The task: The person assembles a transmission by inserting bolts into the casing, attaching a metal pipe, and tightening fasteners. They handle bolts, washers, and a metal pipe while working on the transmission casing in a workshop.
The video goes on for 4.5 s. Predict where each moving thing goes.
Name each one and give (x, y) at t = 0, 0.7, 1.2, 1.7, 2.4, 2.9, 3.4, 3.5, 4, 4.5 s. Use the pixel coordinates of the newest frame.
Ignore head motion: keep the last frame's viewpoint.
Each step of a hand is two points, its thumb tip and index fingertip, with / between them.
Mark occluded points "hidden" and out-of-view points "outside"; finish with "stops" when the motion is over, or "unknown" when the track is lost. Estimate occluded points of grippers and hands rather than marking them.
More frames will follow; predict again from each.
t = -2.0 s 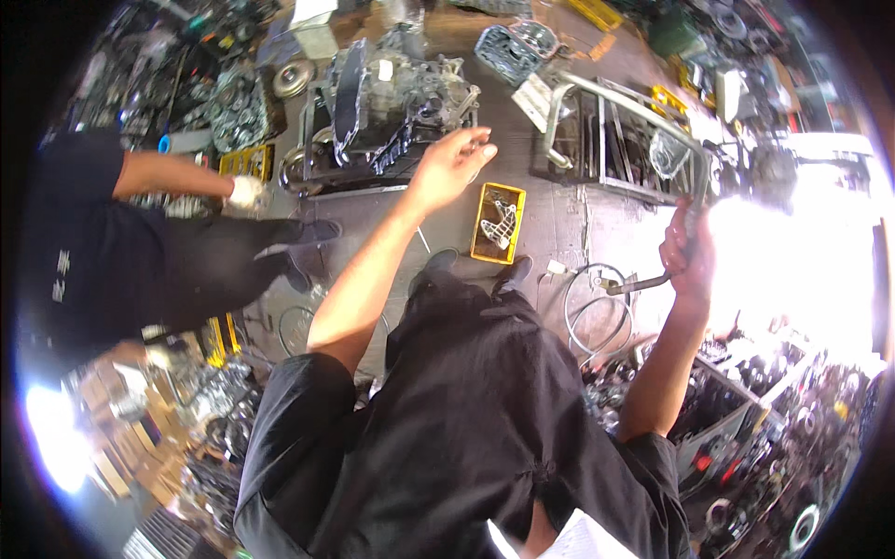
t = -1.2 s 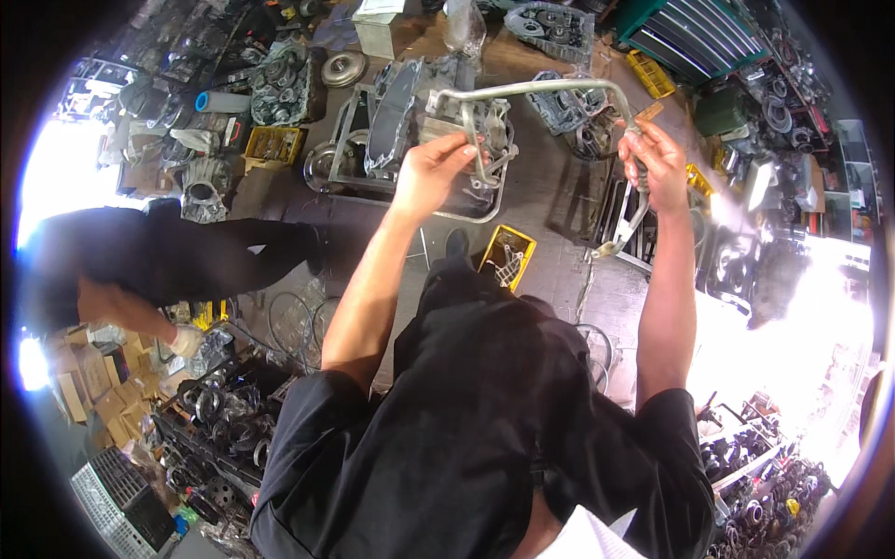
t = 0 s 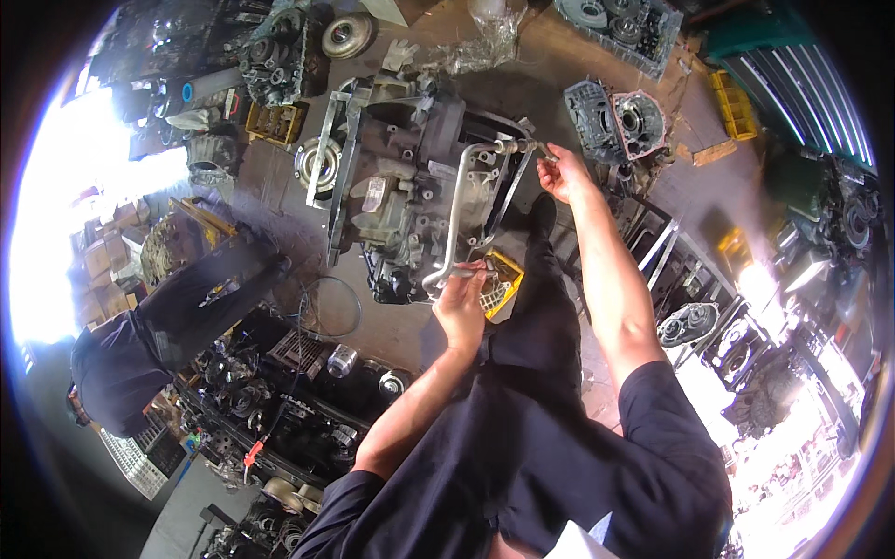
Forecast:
bent metal pipe with hose section: (459, 193) (531, 200) (517, 212) (493, 222) (476, 223) (459, 214) (401, 209) (403, 210) (406, 215) (463, 220)
left hand: (480, 274)/(477, 266) (510, 265)/(502, 253) (478, 262)/(476, 259) (463, 281)/(462, 285) (452, 282)/(459, 291) (444, 283)/(454, 294) (426, 285)/(410, 271) (426, 284)/(417, 269) (429, 286)/(424, 273) (440, 295)/(438, 278)
right hand: (549, 142)/(541, 161) (554, 148)/(543, 168) (551, 178)/(536, 194) (531, 168)/(518, 186) (524, 166)/(514, 179) (516, 158)/(514, 171) (480, 150)/(489, 162) (479, 151)/(487, 162) (501, 163)/(499, 169) (500, 167)/(502, 169)

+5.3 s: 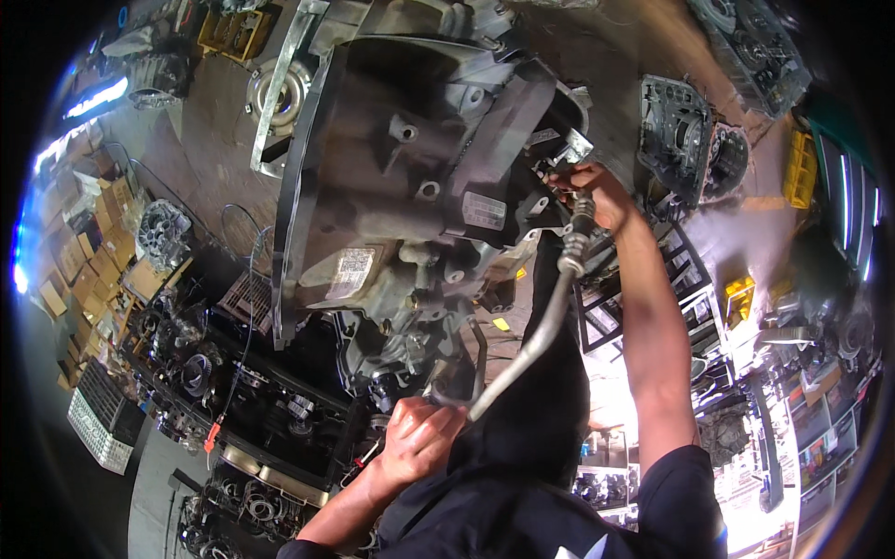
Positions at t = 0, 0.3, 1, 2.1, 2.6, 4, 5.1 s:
bent metal pipe with hose section: (543, 335) (566, 361) (595, 399) (461, 348) (336, 297) (352, 292) (411, 333)
left hand: (456, 424)/(464, 413) (465, 429)/(474, 414) (472, 431)/(478, 434) (456, 424)/(459, 421) (446, 418)/(442, 410) (423, 417)/(433, 417) (435, 428)/(448, 433)
right hand: (559, 173)/(551, 173) (555, 172)/(553, 182) (547, 170)/(548, 187) (544, 167)/(545, 174) (564, 231)/(555, 242) (479, 330)/(482, 330) (472, 328)/(474, 315)

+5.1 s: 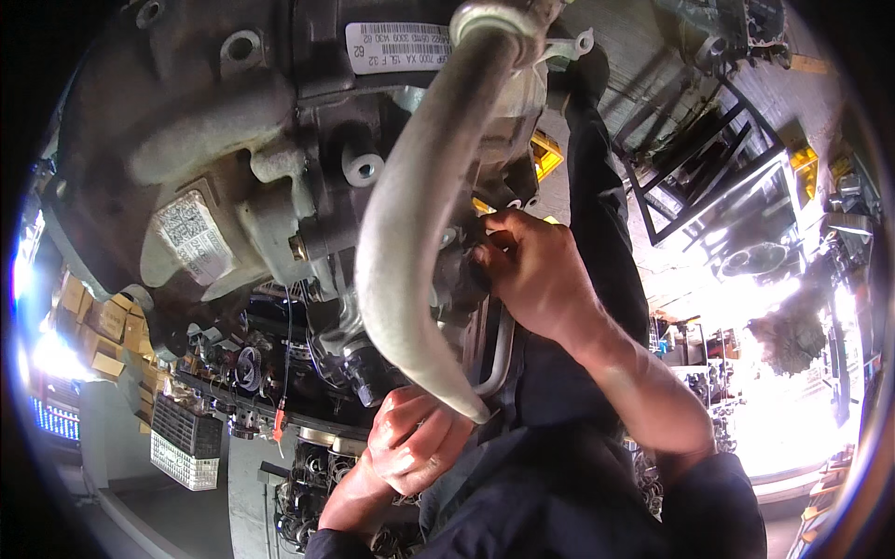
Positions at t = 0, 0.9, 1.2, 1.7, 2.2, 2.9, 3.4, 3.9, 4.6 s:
bent metal pipe with hose section: (392, 279) (737, 250) (773, 277) (779, 310) (687, 252) (426, 251) (286, 255) (388, 293) (287, 273)
left hand: (458, 405)/(470, 418) (486, 397)/(492, 412) (496, 395)/(500, 411) (484, 394)/(498, 403) (377, 412)/(358, 409) (409, 382)/(394, 356) (443, 403)/(410, 357) (458, 391)/(448, 367) (410, 364)/(415, 346)
right hand: (485, 248)/(487, 226) (490, 235)/(491, 263) (499, 250)/(503, 257) (514, 255)/(513, 253) (498, 229)/(493, 234) (477, 231)/(487, 233) (469, 221)/(464, 249) (477, 223)/(472, 242) (517, 0)/(527, 33)

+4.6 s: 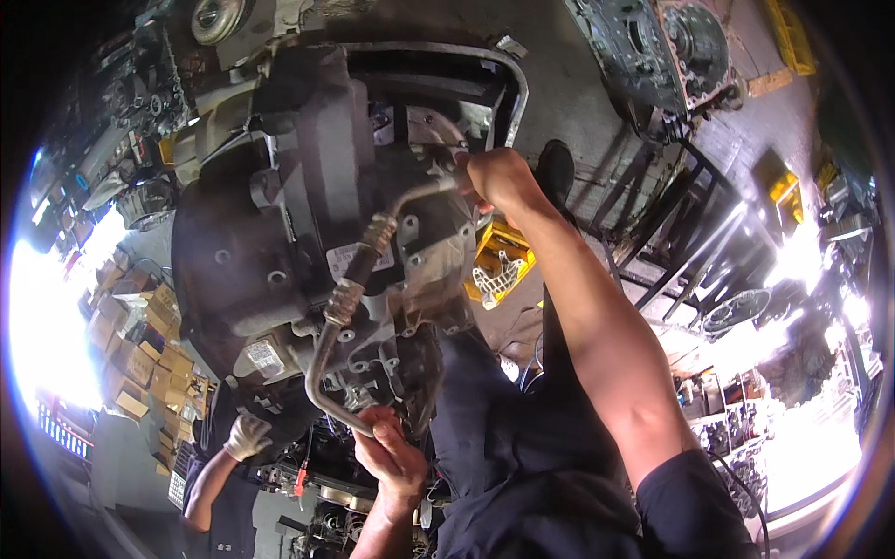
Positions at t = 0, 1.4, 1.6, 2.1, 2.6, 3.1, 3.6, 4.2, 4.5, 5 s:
bent metal pipe with hose section: (315, 377) (327, 395) (300, 387) (292, 379) (358, 370) stops
left hand: (378, 424)/(389, 416) (398, 426)/(397, 430) (383, 426)/(386, 430) (380, 421)/(385, 425) (374, 478)/(319, 432) (471, 430)/(468, 424) (513, 347)/(515, 338) stops
right hand: (453, 160)/(465, 185) (454, 166)/(449, 174) (443, 153)/(437, 168) (433, 146)/(444, 164) (592, 297)/(585, 296) (532, 290)/(531, 291) (524, 260)/(523, 256) (526, 239)/(526, 237) (525, 239)/(528, 235) (525, 241)/(524, 241)

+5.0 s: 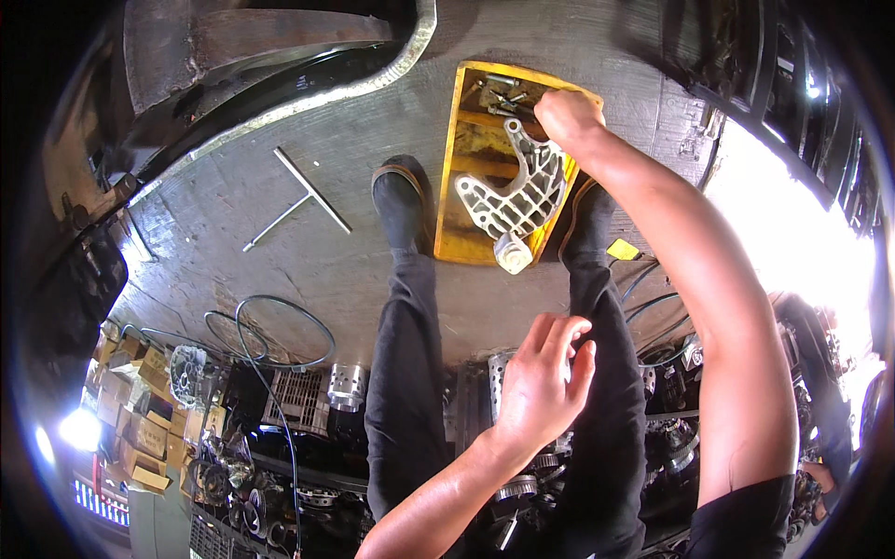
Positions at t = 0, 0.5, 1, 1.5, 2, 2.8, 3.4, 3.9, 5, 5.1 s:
short steel bolt: hidden (557, 288) (540, 308) (544, 310) (511, 307) hidden hidden hidden hidden hidden
steel bolt: hidden hidden hidden (506, 105) (579, 235) (692, 333) (733, 379) (797, 434) hidden hidden
left hand: (588, 346)/(585, 323) (558, 315)/(546, 276) (554, 313)/(542, 281) (556, 313)/(544, 280) (523, 318)/(521, 286) outside (315, 523)/(306, 508) (256, 489)/(248, 474) (265, 487)/(260, 473) (267, 486)/(260, 471)
right hand: (553, 120)/(551, 124) (560, 292)/(556, 294) (506, 108)/(508, 115) (501, 104)/(506, 93) (571, 246)/(577, 232) (773, 433)/(779, 414) (750, 377)/(754, 360) (784, 450)/(797, 427) unknown

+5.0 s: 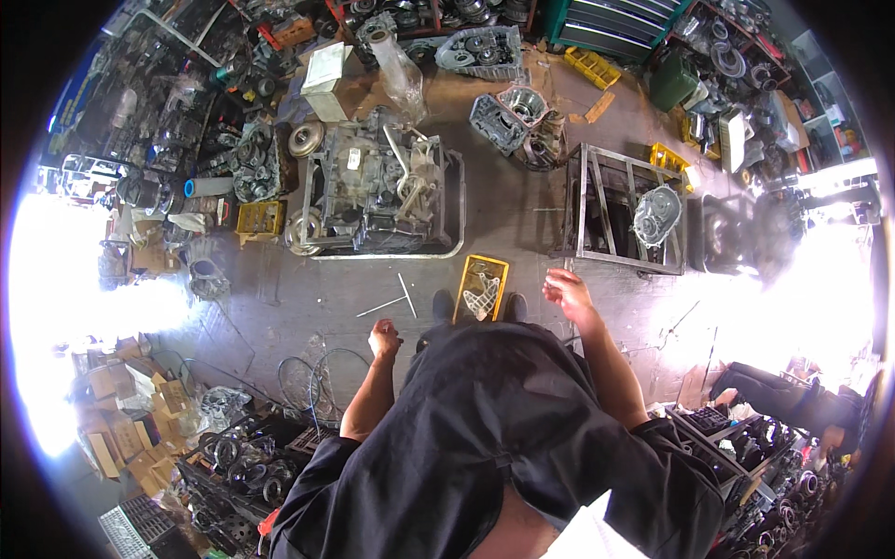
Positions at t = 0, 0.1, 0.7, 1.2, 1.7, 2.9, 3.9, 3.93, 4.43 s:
steel bolt: (547, 279) (543, 276) (475, 242) (438, 210) hidden hidden hidden hidden hidden
left hand: (391, 324)/(391, 321) (389, 328)/(389, 323) (382, 363)/(382, 358) (335, 337)/(336, 332) (336, 324)/(338, 317) (329, 302)/(331, 295) (356, 235)/(357, 244) (358, 221)/(360, 229) (442, 128)/(443, 141)
right hand: (550, 277)/(548, 274) (546, 275)/(543, 271) (475, 241)/(474, 238) (435, 213)/(438, 211) (434, 216)/(435, 214) (432, 226)/(439, 220) (426, 236)/(427, 242) (429, 233)/(430, 240) (452, 138)/(450, 128)

